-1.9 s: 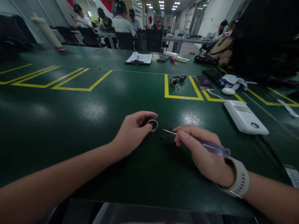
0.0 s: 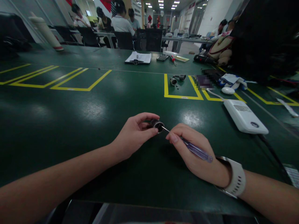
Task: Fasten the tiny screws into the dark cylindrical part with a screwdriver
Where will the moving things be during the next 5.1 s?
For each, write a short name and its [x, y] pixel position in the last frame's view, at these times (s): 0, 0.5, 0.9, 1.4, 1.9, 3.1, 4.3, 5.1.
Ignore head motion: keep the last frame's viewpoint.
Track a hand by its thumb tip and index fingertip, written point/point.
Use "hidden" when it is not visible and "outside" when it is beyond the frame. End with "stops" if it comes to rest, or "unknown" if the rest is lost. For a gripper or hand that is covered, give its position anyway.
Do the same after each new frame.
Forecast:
dark cylindrical part with metal rim: [157, 126] [156, 126] [157, 127] [157, 126] [156, 125] [157, 129] [156, 127] [151, 117]
purple-handled screwdriver: [187, 144] [184, 147] [184, 148] [184, 145] [185, 143] [181, 153] [183, 154] [180, 145]
left hand: [162, 131]/[160, 119] [162, 130]/[161, 121] [161, 127]/[161, 119] [161, 130]/[161, 118] [160, 128]/[159, 117] [158, 128]/[160, 123] [160, 128]/[160, 120] [153, 117]/[153, 112]
right hand: [171, 137]/[168, 143] [169, 140]/[165, 146] [169, 143]/[164, 147] [169, 140]/[164, 146] [170, 138]/[166, 145] [167, 146]/[163, 150] [170, 148]/[163, 151] [169, 141]/[163, 144]

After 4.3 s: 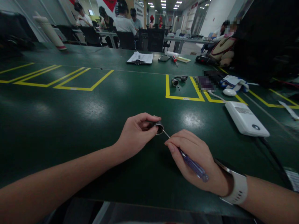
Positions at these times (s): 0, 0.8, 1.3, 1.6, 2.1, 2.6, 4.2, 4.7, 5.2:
dark cylindrical part with metal rim: [158, 128] [153, 118] [147, 101] [147, 99] [149, 103] [146, 105] [143, 107] stops
purple-handled screwdriver: [184, 156] [182, 147] [171, 137] [157, 137] [158, 141] [172, 104] [167, 113] [166, 111] [165, 110]
left hand: [162, 129]/[162, 121] [155, 118]/[155, 113] [149, 107]/[151, 97] [150, 104]/[150, 96] [151, 107]/[151, 100] [151, 109]/[149, 102] [151, 108]/[146, 109] stops
right hand: [172, 149]/[164, 152] [171, 142]/[164, 145] [164, 139]/[157, 134] [157, 139]/[146, 131] [159, 145]/[146, 133] [161, 104]/[155, 107] [158, 104]/[156, 111] unknown

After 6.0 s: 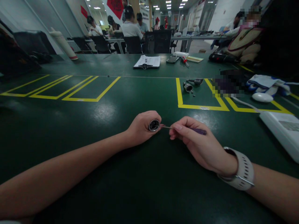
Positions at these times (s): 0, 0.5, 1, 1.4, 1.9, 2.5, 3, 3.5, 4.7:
purple-handled screwdriver: [187, 129] [186, 128] [183, 126] [184, 128] [175, 135] [177, 134] [179, 131] [180, 131] [185, 127]
left hand: [162, 126]/[157, 127] [162, 126]/[158, 128] [159, 123]/[157, 125] [157, 122]/[155, 123] [161, 124]/[156, 124] [161, 124]/[156, 124] [160, 124]/[155, 124] [160, 124]/[156, 126] [157, 124]/[156, 126]
right hand: [175, 127]/[174, 130] [174, 125]/[174, 128] [175, 123]/[176, 126] [174, 126]/[173, 128] [167, 140]/[161, 136] [169, 137]/[161, 134] [172, 130]/[164, 130] [172, 128]/[164, 130] [180, 123]/[175, 130]

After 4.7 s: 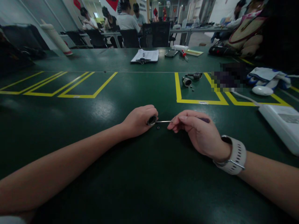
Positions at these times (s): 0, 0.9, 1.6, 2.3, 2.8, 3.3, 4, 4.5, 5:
dark cylindrical part with metal rim: [151, 121] [151, 120] [151, 122] [150, 116] [148, 111] [139, 106] [141, 114] [161, 134] [160, 130]
purple-handled screwdriver: [183, 121] [177, 124] [178, 121] [184, 116] [179, 115] [158, 122] [203, 168] [213, 152] [212, 181]
tiny ring-shaped screw: hidden hidden hidden hidden hidden hidden [177, 167] [177, 167] [172, 151]
left hand: [155, 119]/[154, 121] [154, 119]/[154, 121] [153, 120]/[153, 123] [154, 116]/[152, 116] [157, 118]/[151, 110] [152, 115]/[142, 108] [151, 121]/[151, 109] [167, 144]/[168, 125] [164, 139]/[166, 122]
right hand: [178, 117]/[173, 124] [169, 124]/[161, 125] [171, 120]/[164, 124] [181, 113]/[177, 119] [172, 117]/[167, 114] [154, 130]/[150, 125] [192, 173]/[176, 163] [202, 146]/[198, 158] [197, 179]/[188, 177]

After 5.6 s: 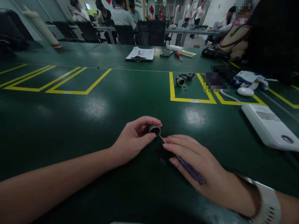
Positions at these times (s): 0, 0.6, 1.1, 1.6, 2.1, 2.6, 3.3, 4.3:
dark cylindrical part with metal rim: [154, 130] [153, 132] [152, 131] [136, 102] [137, 103] [139, 104] [141, 107] [142, 113]
purple-handled screwdriver: [180, 160] [178, 162] [189, 168] [160, 140] [181, 115] [175, 121] [162, 132] [159, 131]
left hand: [158, 135]/[161, 125] [156, 134]/[160, 129] [155, 130]/[158, 126] [143, 107]/[137, 96] [143, 106]/[138, 98] [144, 108]/[141, 99] [146, 111]/[145, 101] [145, 111]/[148, 106]
right hand: [174, 162]/[161, 147] [174, 165]/[160, 150] [182, 170]/[165, 164] [159, 143]/[153, 144] [172, 110]/[167, 120] [163, 118]/[161, 129] [156, 135]/[147, 125] [154, 134]/[145, 123]

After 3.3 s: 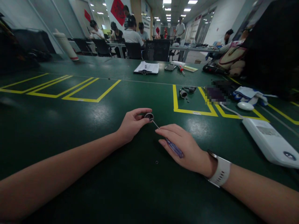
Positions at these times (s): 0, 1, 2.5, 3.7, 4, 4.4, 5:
dark cylindrical part with metal rim: [149, 117] [150, 122] [150, 117] [156, 123] [156, 124] stops
purple-handled screwdriver: [168, 141] [165, 140] [176, 158] [172, 143] [170, 144] [169, 144] [168, 145]
tiny ring-shaped screw: [156, 162] [156, 162] [154, 147] hidden hidden hidden hidden
left hand: [153, 120]/[152, 111] [152, 121]/[155, 116] [152, 121]/[152, 112] [156, 126]/[157, 117] [156, 125]/[158, 119] stops
right hand: [162, 143]/[154, 134] [160, 143]/[152, 132] [160, 154]/[163, 164] [163, 141]/[159, 140] [162, 141]/[159, 141] [161, 143]/[158, 143] [161, 142]/[156, 142]

